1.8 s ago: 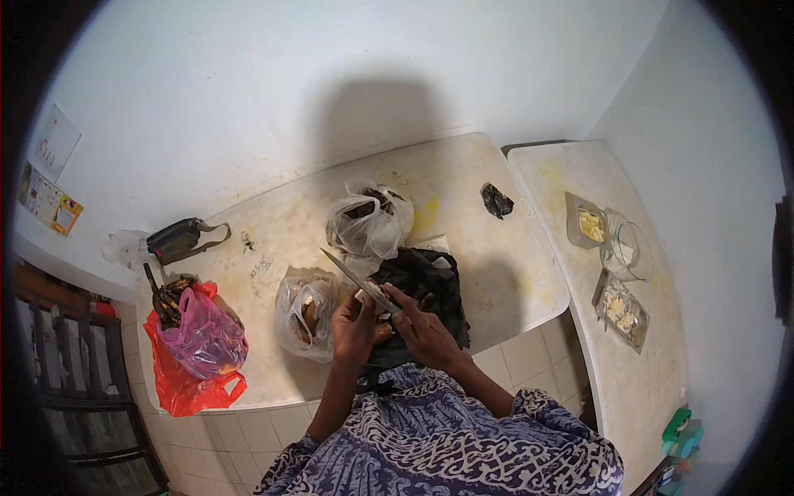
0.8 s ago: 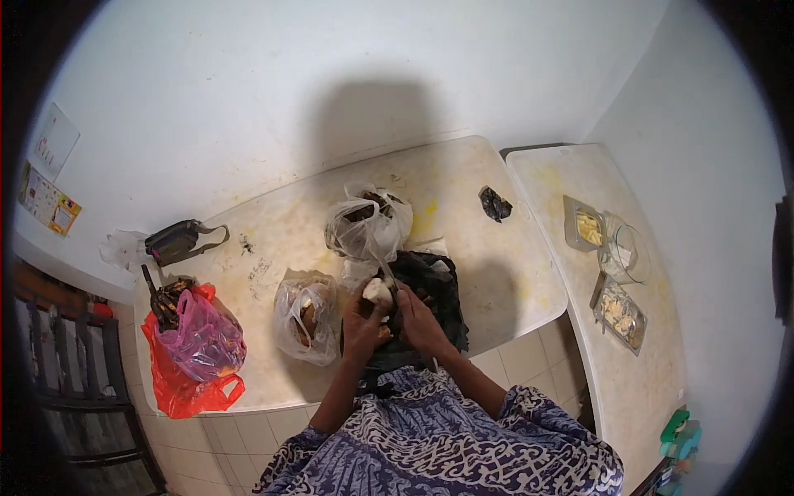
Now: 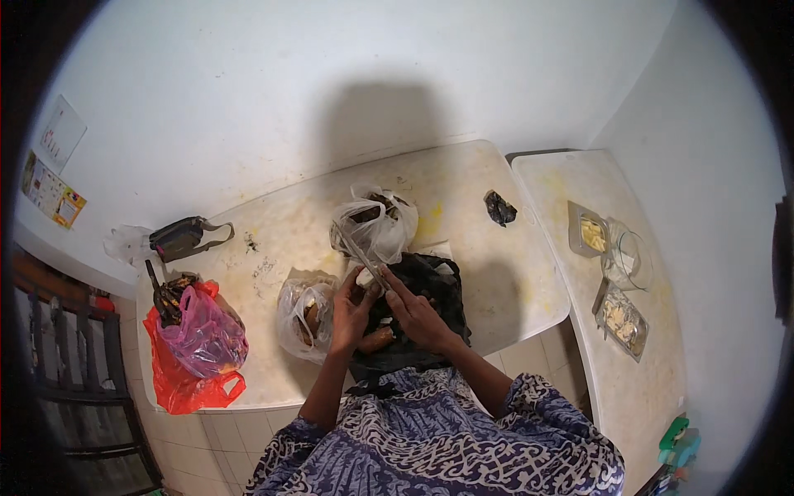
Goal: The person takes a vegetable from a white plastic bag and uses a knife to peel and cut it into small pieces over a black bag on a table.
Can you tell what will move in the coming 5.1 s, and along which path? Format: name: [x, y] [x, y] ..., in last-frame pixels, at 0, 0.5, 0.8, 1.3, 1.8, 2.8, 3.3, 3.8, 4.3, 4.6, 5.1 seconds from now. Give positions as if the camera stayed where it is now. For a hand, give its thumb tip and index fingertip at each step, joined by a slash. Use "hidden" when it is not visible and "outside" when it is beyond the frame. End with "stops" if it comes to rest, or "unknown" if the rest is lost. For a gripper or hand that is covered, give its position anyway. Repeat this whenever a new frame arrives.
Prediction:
kitchen knife: [368, 264] [383, 265] [384, 261] [404, 278] [375, 286] [403, 281] [378, 286] [382, 286] [383, 288] [376, 288] [396, 283]
peeled white cassava piece: [368, 279] [371, 271] [379, 277] [382, 291] [376, 299] [376, 295] [378, 299] [379, 300] [383, 296] [377, 300] [386, 300]
left hand: [377, 284]/[367, 266] [380, 275]/[373, 256] [388, 280]/[380, 262] [381, 291]/[383, 273] [376, 296]/[380, 284] [375, 294]/[378, 277] [371, 295]/[377, 286] [372, 292]/[382, 288] [372, 294]/[378, 280] [373, 298]/[377, 284] [382, 298]/[388, 288]
right hand: [391, 292]/[387, 266] [394, 274]/[386, 258] [401, 277]/[395, 266] [411, 292]/[410, 290] [396, 309]/[394, 280] [417, 297]/[416, 282] [400, 311]/[401, 281] [404, 307]/[401, 283] [406, 309]/[405, 280] [401, 312]/[392, 288] [410, 301]/[404, 279]

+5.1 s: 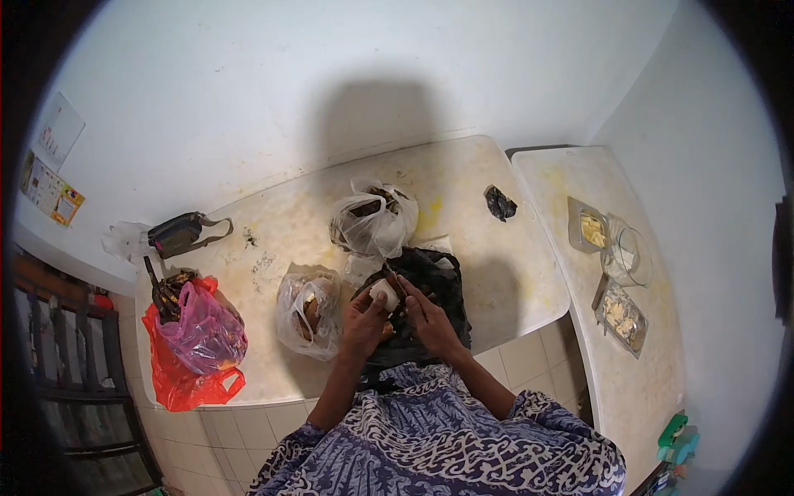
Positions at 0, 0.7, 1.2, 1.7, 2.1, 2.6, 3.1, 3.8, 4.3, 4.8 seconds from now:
kitchen knife: [395, 278] [404, 258] [406, 279] [367, 287] [367, 289] [382, 271] [404, 281] [366, 287] [386, 281] [387, 293]
peeled white cassava piece: [385, 295] [381, 294] [364, 291] [366, 290] [367, 292] [373, 293] [369, 294] [372, 297] stops
left hand: [380, 293]/[386, 283] [367, 296]/[384, 281] [355, 293]/[366, 279] [360, 293]/[369, 283] [361, 291]/[373, 287] [366, 292]/[377, 284] [363, 298]/[371, 280] [368, 297]/[375, 287] [380, 304]/[374, 283] [372, 299]/[376, 287]
right hand: [408, 296]/[402, 274] [417, 292]/[412, 269] [418, 294]/[415, 286] [396, 313]/[394, 282] [395, 316]/[391, 286] [402, 298]/[393, 285] [422, 294]/[416, 277] [401, 315]/[389, 287] [402, 301]/[395, 280] [405, 307]/[396, 283]

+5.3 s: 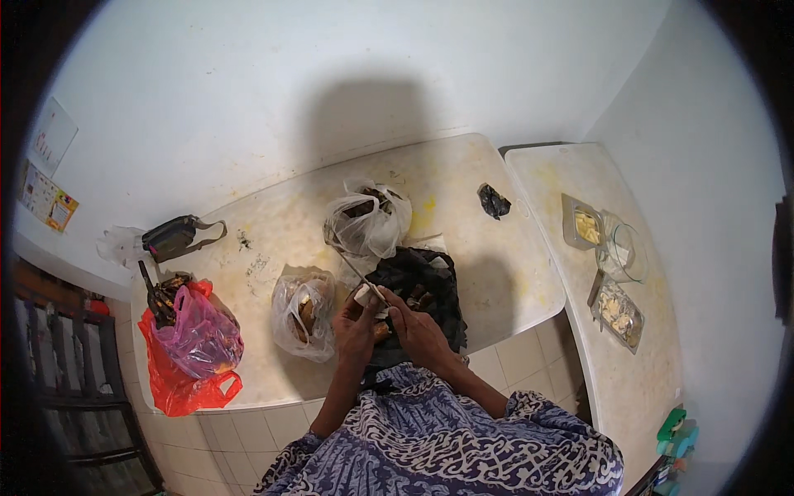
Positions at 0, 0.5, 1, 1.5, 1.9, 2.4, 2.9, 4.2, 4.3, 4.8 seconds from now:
kitchen knife: [368, 284] [372, 275] [383, 285] [356, 296] [365, 283] [404, 277] [373, 292] [391, 274] [393, 265] [400, 264]
peeled white cassava piece: [368, 298] [371, 296] [372, 305] [364, 296] [364, 296] [369, 298] [370, 302] [381, 292] stops
left hand: [372, 299]/[370, 286] [373, 298]/[374, 286] [367, 305]/[376, 297] [364, 301]/[360, 284] [364, 299]/[363, 284] [364, 305]/[369, 283] [356, 298]/[369, 288] [387, 301]/[373, 276] stops
right hand: [392, 309]/[385, 283] [397, 301]/[388, 286] [402, 301]/[393, 290] [394, 318]/[393, 282] [395, 312]/[388, 282] [420, 297]/[418, 281] [401, 313]/[403, 286] [409, 297]/[395, 282] [410, 296]/[396, 283] [416, 285]/[399, 296]

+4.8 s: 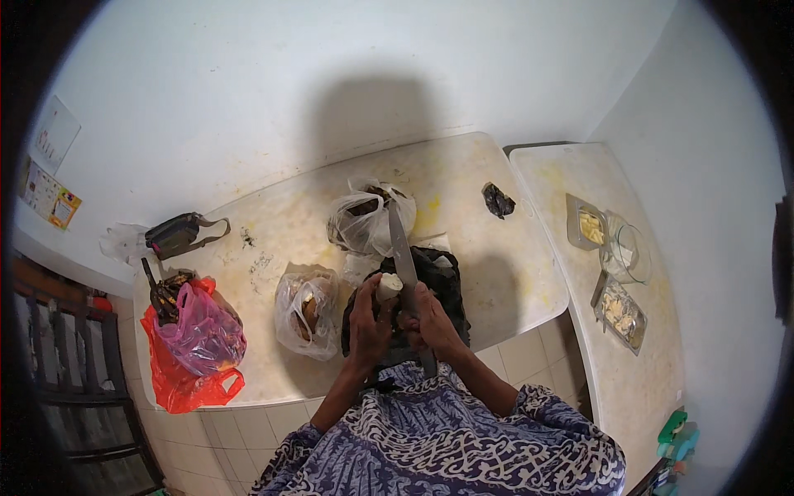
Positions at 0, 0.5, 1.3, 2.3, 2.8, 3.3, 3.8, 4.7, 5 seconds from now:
kitchen knife: [404, 263] [409, 263] [391, 270] [391, 288] [424, 282] [414, 286] [420, 281] [432, 283] [429, 282]
peeled white cassava piece: [390, 288] [394, 288] [377, 290] [371, 289] [397, 331] [400, 335] [369, 296] hidden hidden
left hand: [390, 298]/[377, 275] [395, 296]/[384, 270] [370, 296]/[374, 276] [365, 294]/[369, 276] [403, 339]/[391, 315] [406, 344]/[402, 324] [375, 297]/[364, 286] [382, 336]/[376, 322] [376, 345]/[372, 328]
right hand: [420, 284]/[403, 294] [424, 282]/[411, 308] [410, 299]/[403, 287] [404, 309]/[396, 300] [406, 325]/[420, 303] [405, 326]/[418, 309] [415, 318]/[424, 302] [433, 311]/[445, 291] [431, 321]/[437, 303]

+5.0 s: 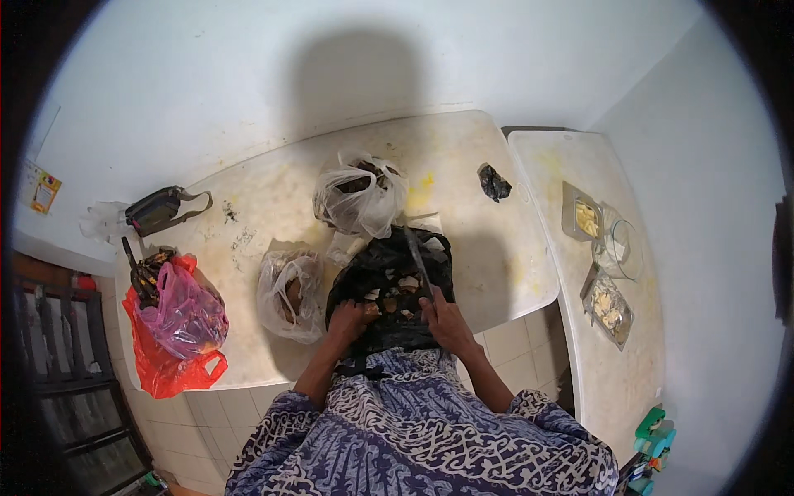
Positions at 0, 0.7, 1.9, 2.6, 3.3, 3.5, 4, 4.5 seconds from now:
kitchen knife: [419, 264] [394, 288] [382, 289] [451, 264] [401, 280] stops
brown unpeeled cassava piece: [367, 311] [373, 296] [381, 296] [383, 294] [395, 292] [385, 293] [393, 294] [393, 292]
left hand: [361, 324]/[357, 307] [384, 307]/[372, 301] [385, 305]/[389, 304] [392, 307]/[383, 303] [393, 304]/[393, 308] [387, 304]/[383, 303] [388, 309]/[382, 307] [389, 304]/[390, 304]
right hand: [420, 304]/[426, 286] [409, 319]/[415, 307] [408, 315]/[418, 312] [420, 304]/[428, 303] [417, 314]/[428, 313] [423, 317]/[432, 315] [413, 315]/[424, 312] [418, 319]/[428, 314]

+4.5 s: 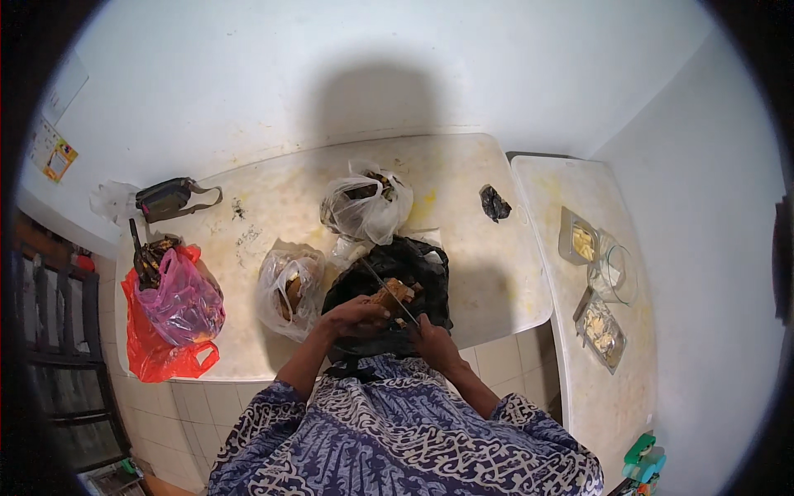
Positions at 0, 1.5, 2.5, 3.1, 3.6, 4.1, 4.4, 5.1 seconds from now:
kitchen knife: [392, 294] [396, 305] [394, 301] [385, 289] [396, 289] [394, 283] [421, 265] [396, 281]
brown unpeeled cassava piece: [387, 298] [373, 317] [375, 283] [382, 293] [387, 286] [384, 283] [382, 282] [392, 284]
left hand: [383, 312]/[384, 312] [380, 336]/[379, 316] [369, 286]/[375, 285] [374, 288]/[381, 291] [369, 277]/[385, 288] [372, 278]/[382, 284] [371, 276]/[379, 281] [375, 277]/[390, 290]
right hand: [410, 329]/[420, 325] [417, 339]/[427, 335] [398, 318]/[405, 313] [401, 322]/[410, 321] [407, 318]/[417, 316] [401, 311]/[409, 310] [410, 304]/[418, 301] [405, 313]/[415, 313]

